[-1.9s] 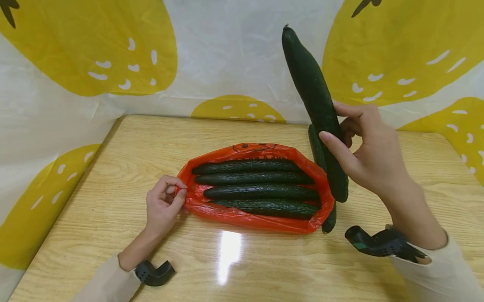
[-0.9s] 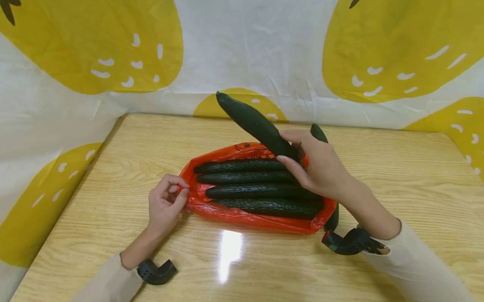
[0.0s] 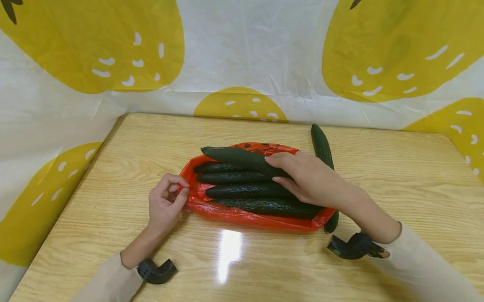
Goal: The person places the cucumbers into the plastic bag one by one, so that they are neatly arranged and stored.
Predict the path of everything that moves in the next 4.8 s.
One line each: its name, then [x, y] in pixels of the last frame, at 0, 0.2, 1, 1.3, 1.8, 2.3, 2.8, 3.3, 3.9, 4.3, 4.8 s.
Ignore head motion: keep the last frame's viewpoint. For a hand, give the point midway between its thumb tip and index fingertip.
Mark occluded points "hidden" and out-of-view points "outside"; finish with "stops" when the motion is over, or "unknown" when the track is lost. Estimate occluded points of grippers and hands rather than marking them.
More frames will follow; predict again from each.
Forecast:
dark green cucumber with tapered tip: [259, 163] [255, 170] [254, 186] [257, 191] [260, 192] [263, 193] [267, 193] stops
right hand: [275, 171] [271, 178] [267, 190] [264, 192] [265, 195] [271, 192] [327, 142] [350, 143] [342, 149] [338, 150] [336, 152]

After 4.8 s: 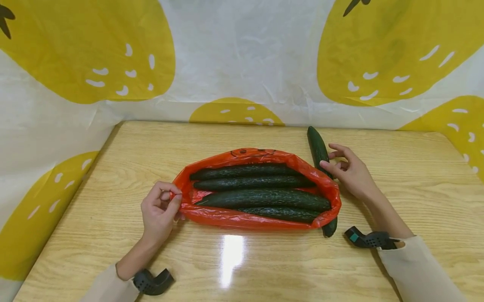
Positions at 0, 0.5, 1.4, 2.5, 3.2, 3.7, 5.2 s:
straight dark green cucumber: [325, 173] [326, 174] [336, 179] [336, 179] [338, 174] [354, 161] [310, 97]
right hand: [333, 155] [332, 154] [335, 156] [337, 154] [344, 149] [364, 134] [323, 90]

